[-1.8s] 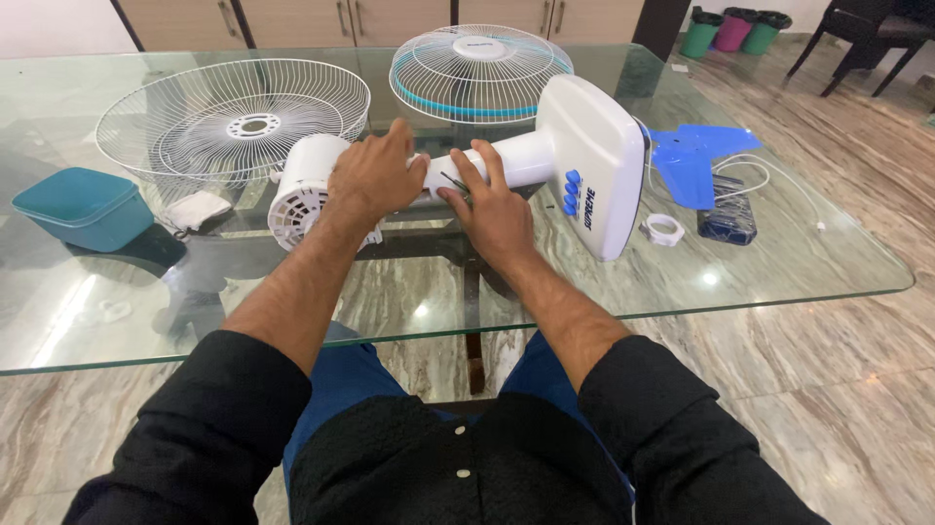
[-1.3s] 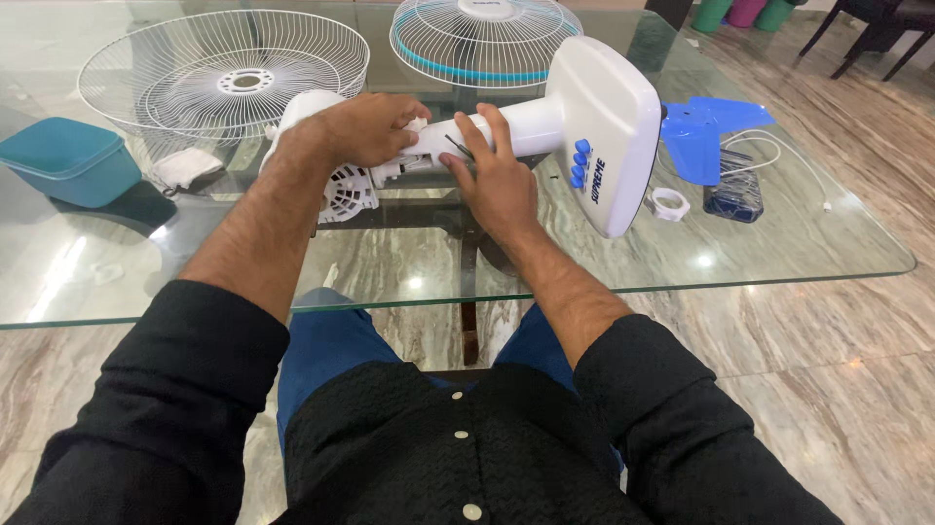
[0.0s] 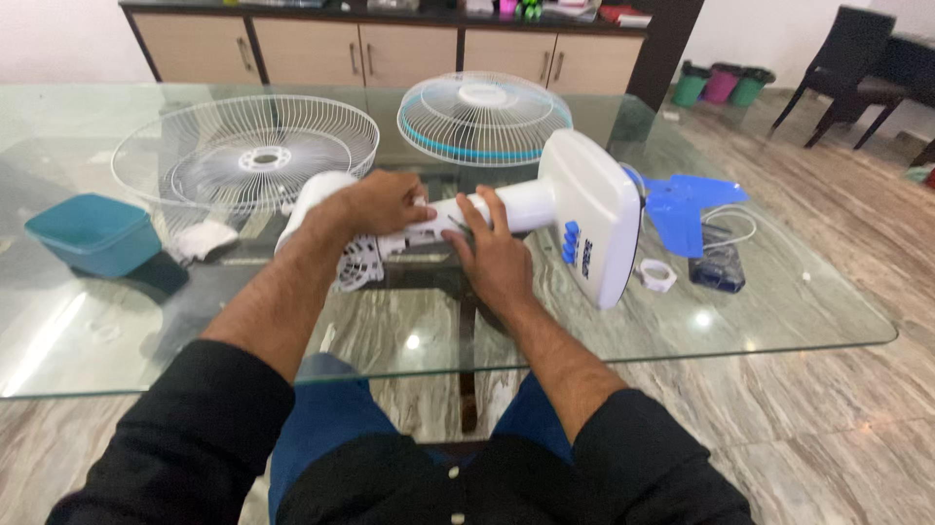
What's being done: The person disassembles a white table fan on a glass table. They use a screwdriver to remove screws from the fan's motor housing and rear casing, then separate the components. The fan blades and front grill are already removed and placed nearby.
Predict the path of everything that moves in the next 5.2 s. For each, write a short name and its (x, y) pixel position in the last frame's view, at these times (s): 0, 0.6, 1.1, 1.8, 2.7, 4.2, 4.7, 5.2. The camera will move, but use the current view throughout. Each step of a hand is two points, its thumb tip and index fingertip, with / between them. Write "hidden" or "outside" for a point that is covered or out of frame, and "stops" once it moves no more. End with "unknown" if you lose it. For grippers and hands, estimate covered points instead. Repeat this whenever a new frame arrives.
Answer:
left hand: (431, 216)/(409, 204) (428, 204)/(405, 206) (436, 214)/(401, 212) (431, 194)/(403, 203) (435, 200)/(406, 212) (419, 185)/(401, 216) stops

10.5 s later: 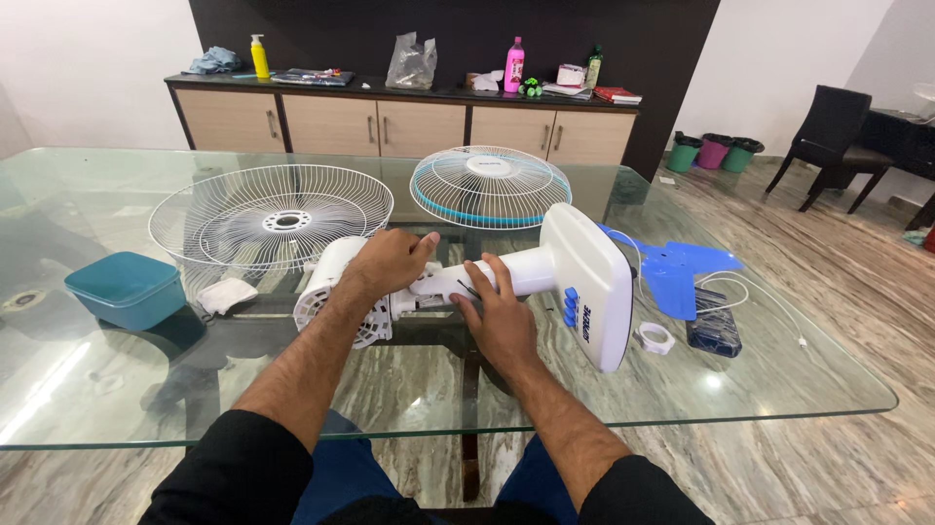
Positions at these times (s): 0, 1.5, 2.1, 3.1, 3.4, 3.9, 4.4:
left hand: (434, 236)/(416, 270) (430, 238)/(412, 274) (431, 237)/(414, 261) (430, 239)/(410, 274) (432, 237)/(410, 270) (424, 275)/(436, 258) (452, 271)/(410, 280)

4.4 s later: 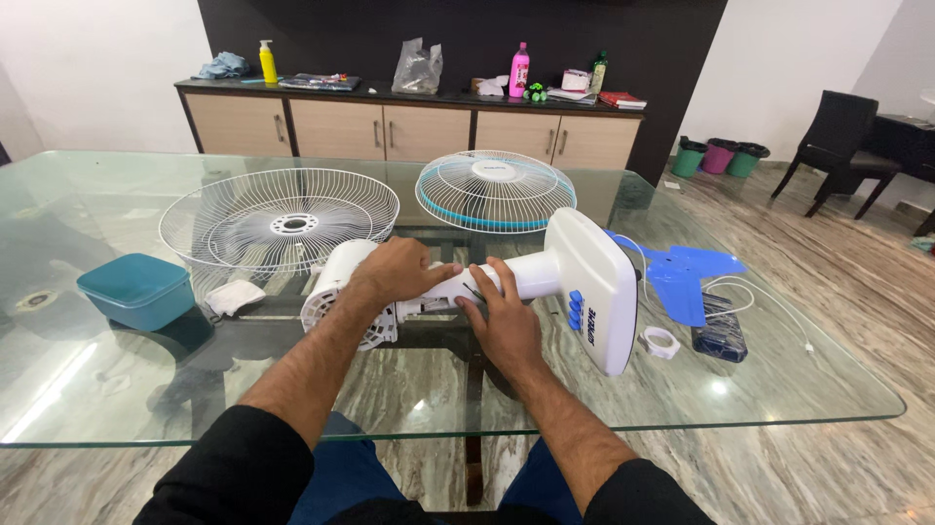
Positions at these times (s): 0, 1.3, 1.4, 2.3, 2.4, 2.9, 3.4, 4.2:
green-handled screwdriver: (478, 296) (474, 293) (476, 295) (486, 292) (487, 287) (489, 283) (472, 246) (452, 225)
left hand: (456, 272)/(414, 282) (443, 264)/(448, 257) (443, 265)/(443, 256) (438, 307)/(429, 280) (438, 309)/(430, 282) (434, 321)/(429, 275) (428, 315)/(426, 282) (430, 315)/(422, 284)
right hand: (457, 302)/(472, 268) (456, 303)/(471, 269) (456, 303)/(471, 270) (467, 292)/(481, 263) (478, 287)/(481, 265) (476, 277)/(472, 256) (455, 263)/(485, 213) (441, 236)/(450, 208)

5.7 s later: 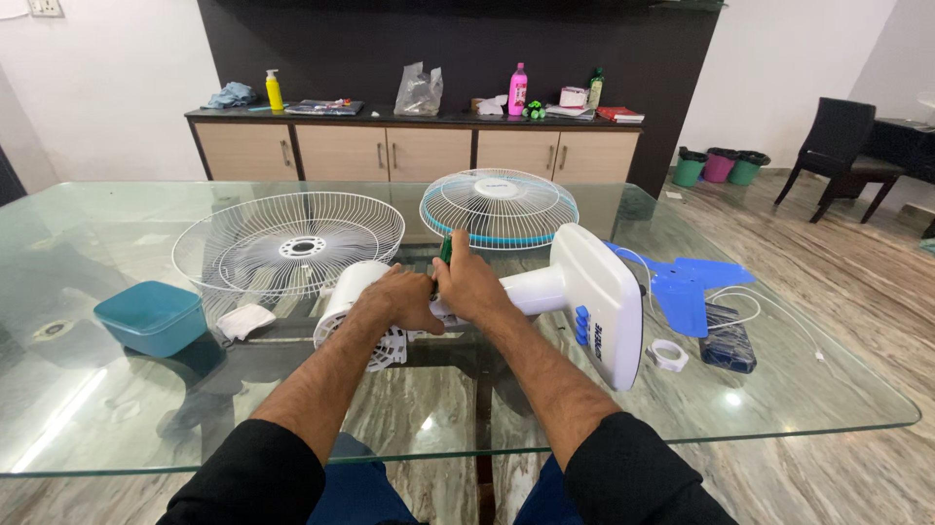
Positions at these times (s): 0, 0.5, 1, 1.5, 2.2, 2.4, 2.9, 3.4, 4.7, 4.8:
green-handled screwdriver: (444, 255) (492, 272) (476, 322) (483, 326) (518, 317) (504, 321) (499, 328) (472, 347) (460, 352) (459, 352)
left hand: (437, 333)/(426, 301) (439, 337)/(425, 303) (420, 320)/(419, 290) (420, 332)/(424, 320) (441, 328)/(440, 309) (439, 323)/(441, 305) (443, 320)/(427, 308) (441, 319)/(421, 313) (437, 301)/(426, 310) (435, 302)/(422, 312)
right hand: (438, 262)/(454, 240) (473, 273)/(474, 274) (476, 334)/(470, 301) (482, 331)/(486, 296) (494, 309)/(496, 317) (486, 322)/(490, 316) (478, 330)/(476, 323) (458, 350)/(460, 335) (454, 358)/(451, 340) (453, 357)/(449, 340)

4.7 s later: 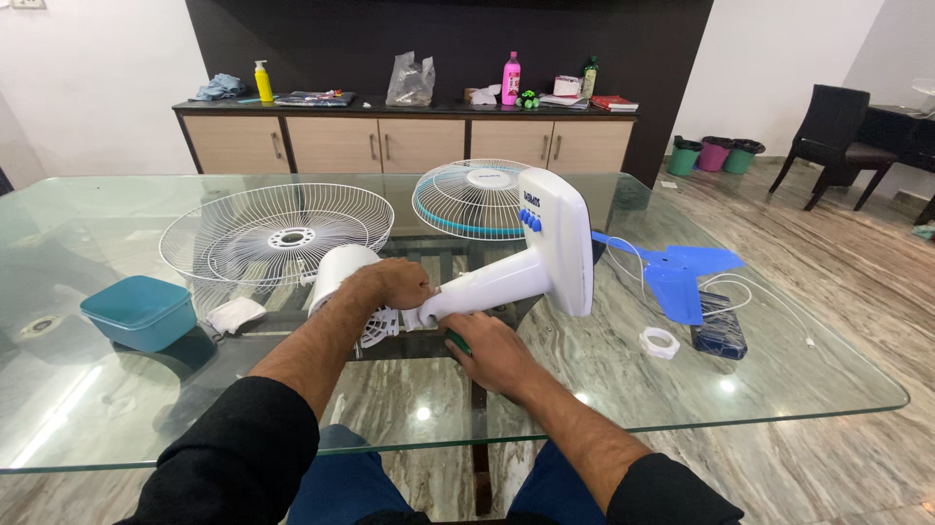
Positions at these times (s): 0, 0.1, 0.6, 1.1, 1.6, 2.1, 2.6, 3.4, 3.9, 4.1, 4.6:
white table fan body with motor and base: (488, 286) (488, 286) (490, 285) (489, 285) (489, 285) (490, 285) (492, 283) (491, 289) (493, 300) stops
green-handled screwdriver: (456, 340) (455, 340) hidden hidden hidden hidden hidden hidden hidden hidden (464, 363)
left hand: (432, 290)/(421, 299) (430, 291)/(417, 301) (425, 289)/(426, 294) (420, 292)/(429, 293) (431, 292)/(425, 295) (427, 292)/(427, 298) (430, 290)/(427, 294) (427, 299)/(427, 301) (418, 311)/(434, 309) (419, 314)/(436, 309) (431, 308)/(429, 301)
right hand: (449, 346)/(446, 328) (449, 345)/(444, 328) (453, 351)/(433, 338) (440, 351)/(433, 337) (438, 347)/(435, 342) (439, 343)/(433, 333) (439, 339)/(436, 333) (439, 350)/(434, 334) (441, 359)/(435, 353) (437, 359)/(434, 353) (447, 367)/(449, 357)

